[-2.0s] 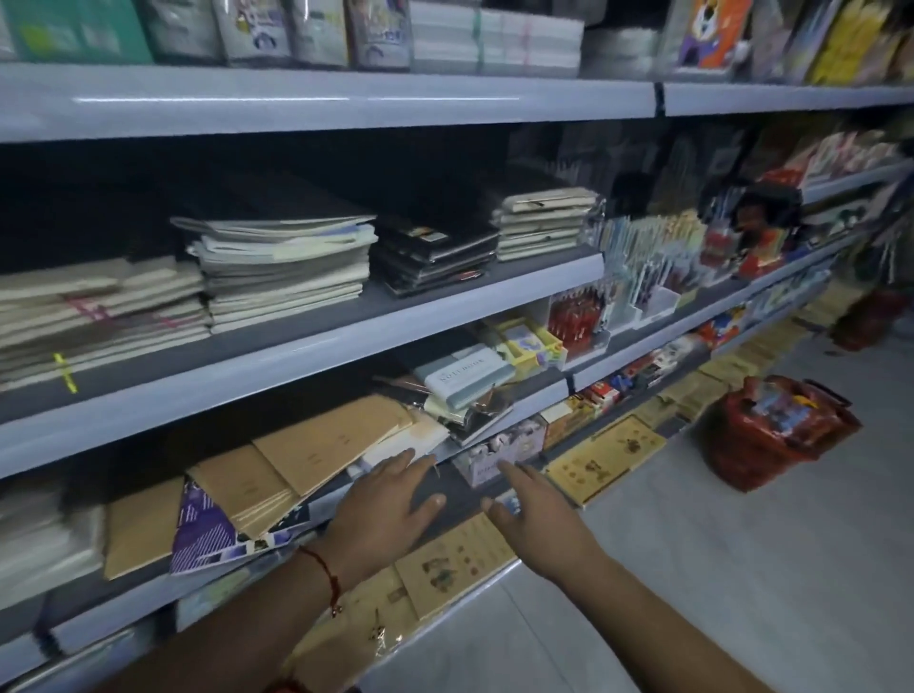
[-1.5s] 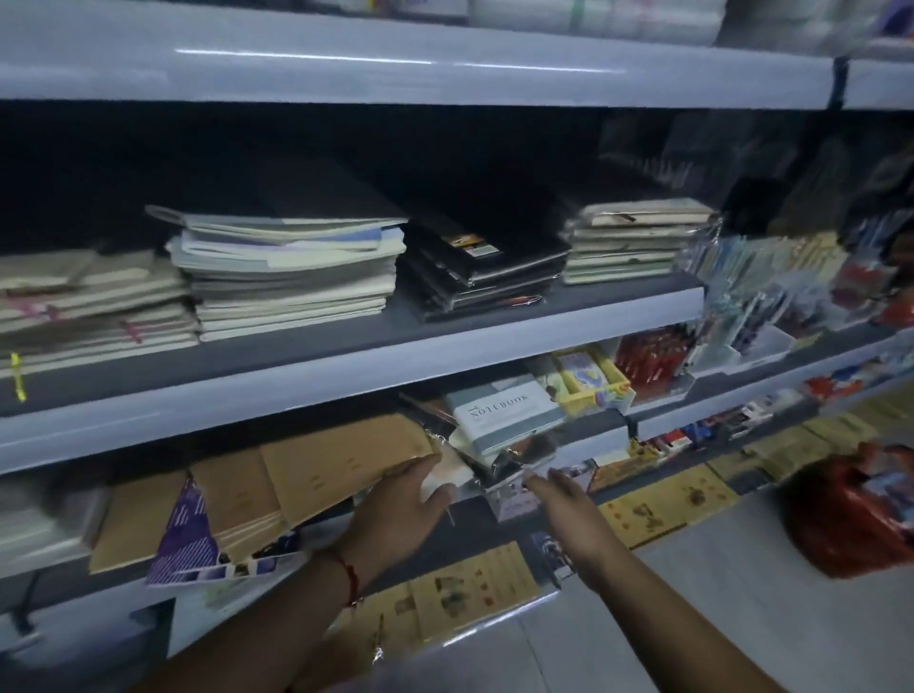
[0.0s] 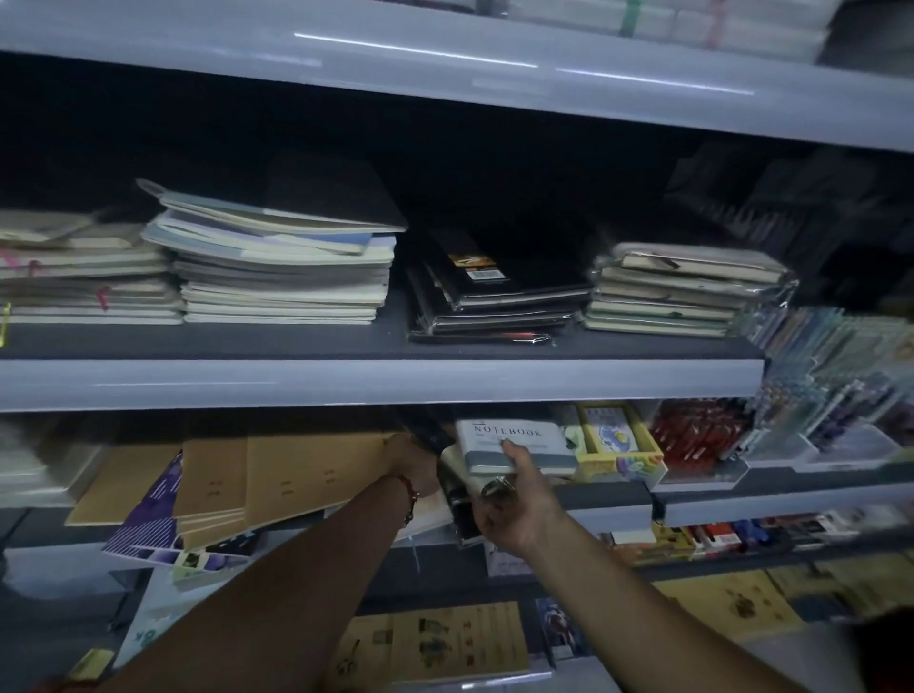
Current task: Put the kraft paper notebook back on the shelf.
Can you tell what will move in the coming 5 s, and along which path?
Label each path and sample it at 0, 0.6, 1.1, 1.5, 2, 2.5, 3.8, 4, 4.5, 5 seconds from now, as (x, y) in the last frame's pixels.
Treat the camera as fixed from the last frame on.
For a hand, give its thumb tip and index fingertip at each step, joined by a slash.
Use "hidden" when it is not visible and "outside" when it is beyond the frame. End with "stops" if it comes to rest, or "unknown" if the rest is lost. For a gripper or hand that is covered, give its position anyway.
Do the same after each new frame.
kraft paper notebook: hidden (429, 450) (414, 478) (402, 496) (331, 519) (320, 598) hidden hidden hidden hidden
left hand: (437, 464)/(435, 458) (415, 464)/(414, 475) (383, 472)/(385, 467) (377, 501)/(375, 491) (314, 508)/(318, 475) (282, 593)/(264, 503) unknown
right hand: (491, 439)/(470, 461) (495, 431)/(484, 461) (451, 457)/(457, 481) (454, 514)/(453, 516) (418, 540)/(418, 519) (403, 577)/(401, 544) outside outside unknown

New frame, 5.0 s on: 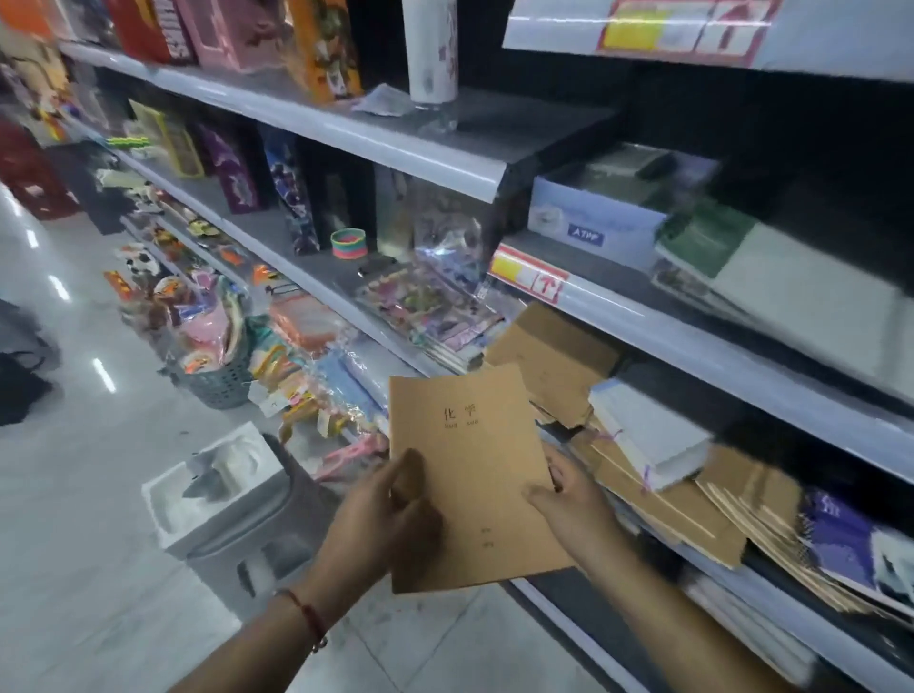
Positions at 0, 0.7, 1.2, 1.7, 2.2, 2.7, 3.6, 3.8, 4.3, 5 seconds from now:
kraft paper notebook: (468, 479) (524, 359) (510, 338) (510, 330) (507, 317) (519, 327) hidden hidden hidden hidden
left hand: (428, 502)/(426, 466) (496, 405)/(504, 391) (477, 399)/(497, 382) (495, 387)/(507, 357) (505, 381)/(523, 359) (642, 536)/(702, 506) unknown
right hand: (528, 493)/(510, 454) (555, 406)/(557, 385) (536, 390)/(571, 364) (516, 394)/(535, 362) (529, 393)/(557, 364) (703, 625)/(784, 627) unknown

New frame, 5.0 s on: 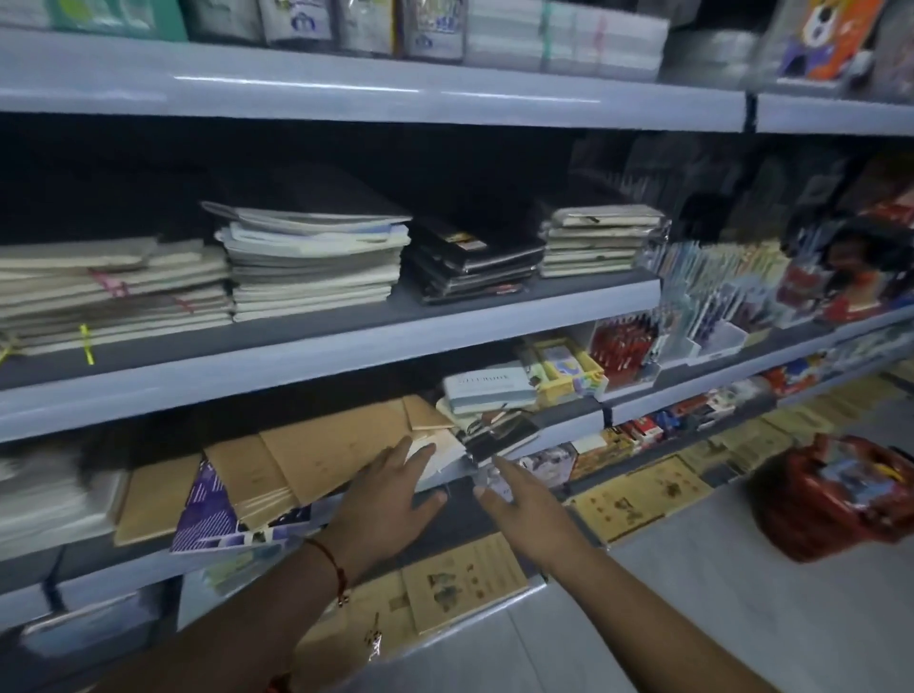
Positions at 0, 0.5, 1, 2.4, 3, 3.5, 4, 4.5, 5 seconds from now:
kraft paper notebook: (424, 414) (424, 414) (422, 412) (416, 431) (424, 440) (407, 474) (350, 482) (182, 623) outside
left hand: (444, 488)/(431, 437) (442, 436)/(436, 407) (442, 419)/(420, 409) (384, 422)/(381, 420) (409, 433)/(406, 424) (374, 441)/(369, 407) (312, 470)/(265, 415) (99, 684)/outside unknown
right hand: (477, 483)/(492, 452) (497, 402)/(488, 437) (487, 388)/(471, 422) (483, 379)/(479, 402) (465, 427)/(460, 433) (453, 461)/(448, 453) (397, 451)/(387, 439) (242, 555)/(212, 544) outside

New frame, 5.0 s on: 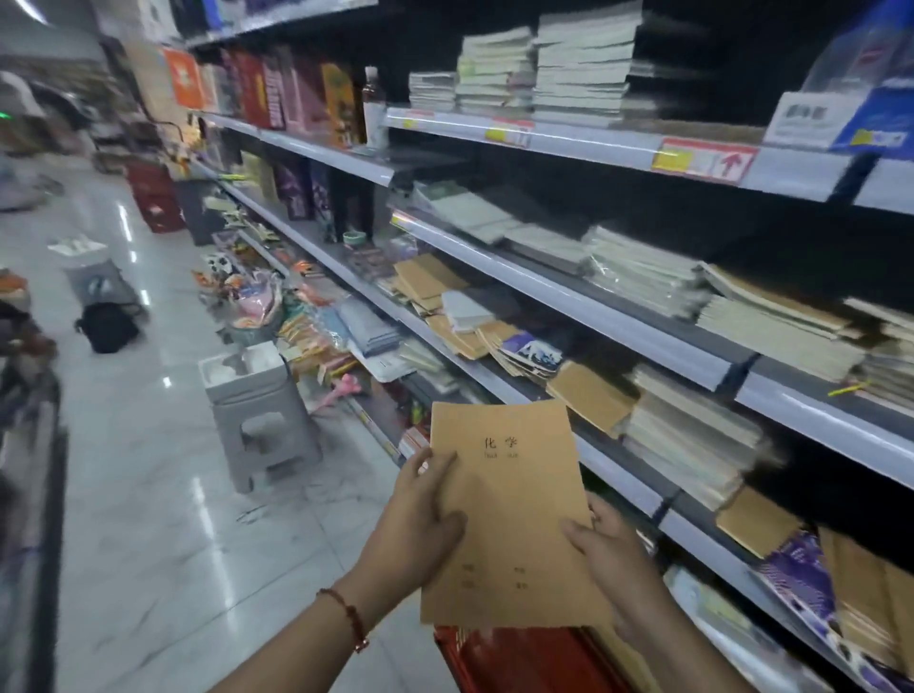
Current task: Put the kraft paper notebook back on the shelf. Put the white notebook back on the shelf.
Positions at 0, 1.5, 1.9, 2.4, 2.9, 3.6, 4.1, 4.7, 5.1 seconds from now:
kraft paper notebook: (507, 514) (366, 295) (390, 285) (407, 284) (415, 285) (424, 288) stops
left hand: (461, 510)/(450, 447) (337, 284)/(347, 272) (370, 275)/(376, 260) (374, 285)/(395, 281) (376, 295)/(398, 285) (400, 283)/(421, 271) (402, 275)/(416, 276) (439, 290)/(441, 292) (423, 298)/(434, 292)
right hand: (560, 519)/(551, 493) (378, 307)/(386, 287) (397, 292)/(400, 275) (413, 290)/(421, 281) (393, 289)/(419, 281) (411, 297)/(428, 287) (410, 289)/(419, 288) (451, 303)/(471, 316) (453, 311)/(456, 317)

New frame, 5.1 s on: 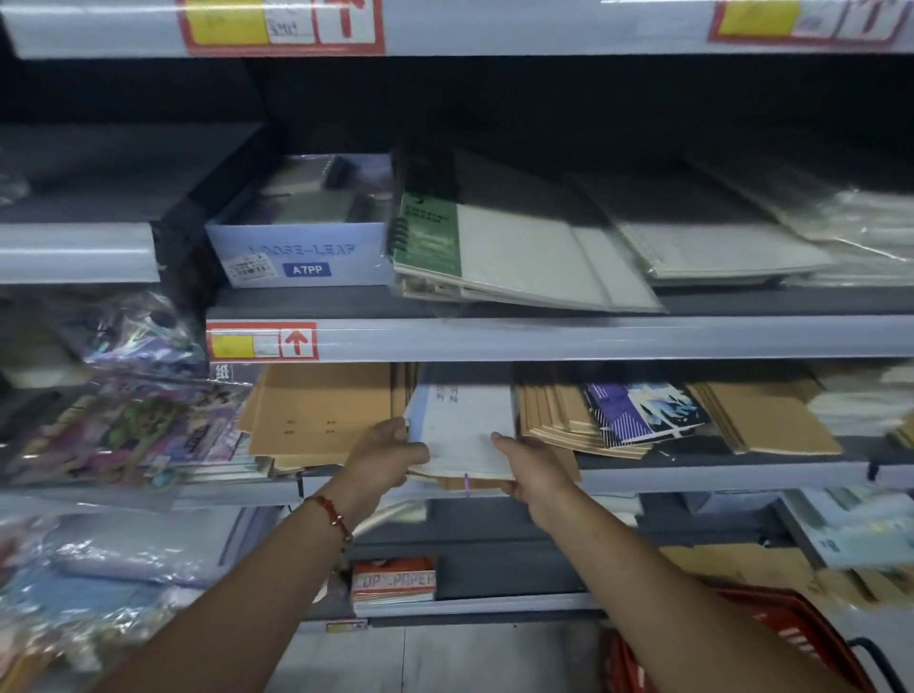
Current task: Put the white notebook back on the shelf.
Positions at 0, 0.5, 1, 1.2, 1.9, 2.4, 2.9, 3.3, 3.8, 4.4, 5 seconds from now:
white notebook with blue spine: (463, 423) (476, 466) (614, 551) (747, 646) outside outside outside outside outside outside outside
left hand: (428, 454)/(418, 424) (448, 476)/(430, 452) (569, 577)/(597, 491) (701, 683)/(748, 582) outside outside outside outside outside outside outside
right hand: (492, 433)/(493, 436) (489, 503)/(488, 478) (642, 582)/(643, 566) outside/(816, 661) outside outside outside outside outside outside outside

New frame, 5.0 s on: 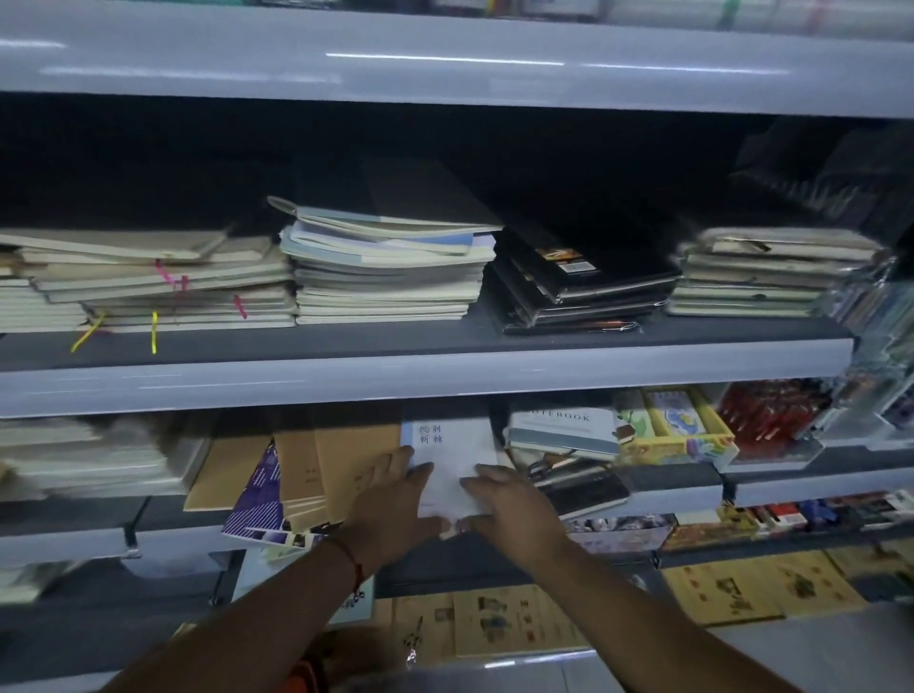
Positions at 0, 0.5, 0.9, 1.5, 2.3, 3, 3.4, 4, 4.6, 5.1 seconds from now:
left hand: (456, 522)/(430, 456) (449, 491)/(432, 439) (391, 516)/(369, 466) outside unknown
right hand: (465, 518)/(462, 471) (466, 485)/(464, 450) (465, 495)/(454, 457) (151, 626)/(149, 557) outside outside outside outside outside outside

